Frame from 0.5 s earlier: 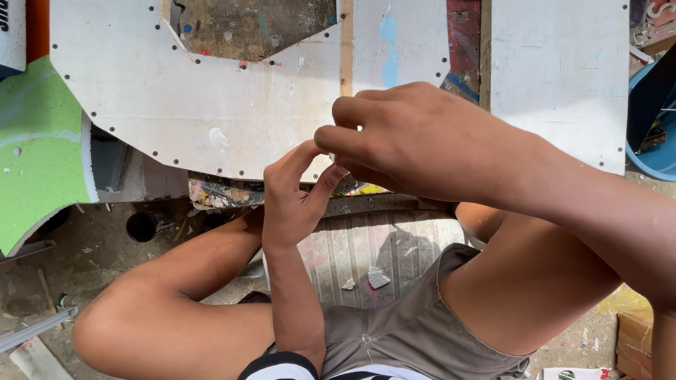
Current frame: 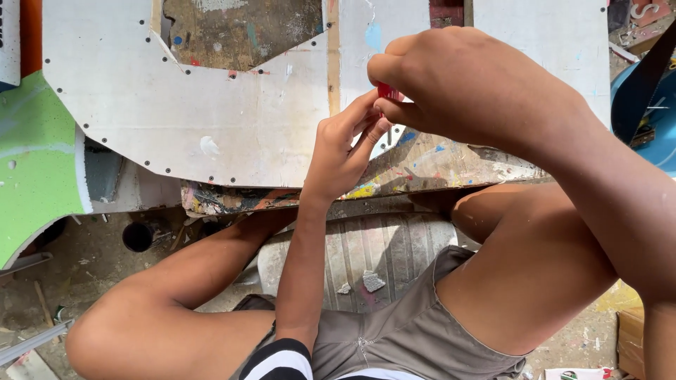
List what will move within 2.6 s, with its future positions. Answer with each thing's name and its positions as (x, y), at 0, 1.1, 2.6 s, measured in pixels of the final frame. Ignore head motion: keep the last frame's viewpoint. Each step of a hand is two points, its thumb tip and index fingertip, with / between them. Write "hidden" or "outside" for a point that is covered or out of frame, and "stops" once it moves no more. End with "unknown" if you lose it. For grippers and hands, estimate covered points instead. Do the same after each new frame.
screwdriver with red translucent handle: (387, 94) (394, 114) (420, 91)
left hand: (387, 121)/(387, 91) (383, 131)/(399, 107) (371, 126)/(372, 124)
right hand: (388, 104)/(414, 97) (387, 115)/(420, 110) (441, 83)/(456, 88)

